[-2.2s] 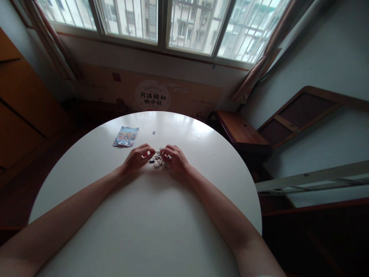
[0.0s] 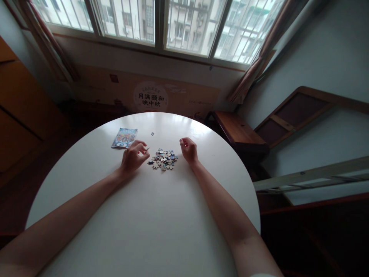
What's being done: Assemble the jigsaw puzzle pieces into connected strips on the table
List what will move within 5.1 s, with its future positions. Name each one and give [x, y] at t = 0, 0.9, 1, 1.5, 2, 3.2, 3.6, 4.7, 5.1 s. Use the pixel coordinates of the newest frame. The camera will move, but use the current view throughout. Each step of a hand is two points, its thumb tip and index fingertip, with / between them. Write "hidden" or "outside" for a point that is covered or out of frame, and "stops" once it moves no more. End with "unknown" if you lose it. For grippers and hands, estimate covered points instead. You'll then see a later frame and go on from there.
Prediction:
small blue jigsaw piece: [147, 148] [150, 149] [151, 148] [151, 149] hidden [154, 149] [155, 148] [159, 137] [158, 137]
left hand: [147, 151]/[145, 154] [150, 150]/[152, 146] [150, 151]/[152, 149] [150, 153]/[153, 149] [150, 153]/[151, 153] [151, 154]/[155, 150] [153, 153]/[156, 149] [158, 140]/[161, 138] [159, 141]/[161, 137]
right hand: [181, 140]/[179, 144] [172, 147]/[172, 151] [172, 148]/[172, 152] [172, 148]/[172, 152] [172, 148]/[171, 152] [175, 146]/[173, 147] [184, 144]/[185, 141] stops

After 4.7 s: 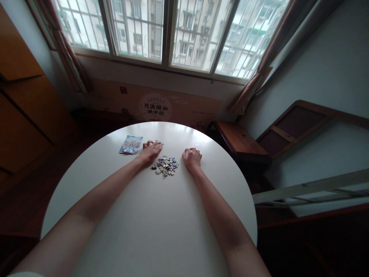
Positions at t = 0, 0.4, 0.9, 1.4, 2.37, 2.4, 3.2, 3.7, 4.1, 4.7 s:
left hand: [162, 147]/[164, 145] [162, 149]/[164, 144] [164, 148]/[163, 144] [161, 147]/[158, 142] [163, 150]/[162, 143] [163, 151]/[162, 143] [162, 148]/[158, 142] [162, 148]/[160, 142] [163, 151]/[161, 152] [162, 160]/[162, 161]

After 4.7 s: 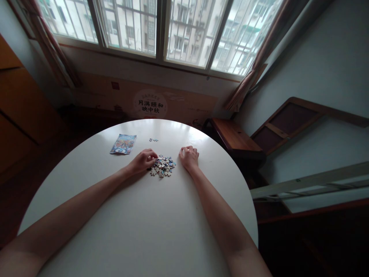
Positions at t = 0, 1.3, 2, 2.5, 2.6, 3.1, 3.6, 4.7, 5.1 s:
right hand: [181, 152]/[182, 150] [181, 151]/[182, 149] [181, 151]/[182, 150] [181, 151]/[181, 150] [182, 151]/[182, 150] [163, 157]/[160, 154] stops

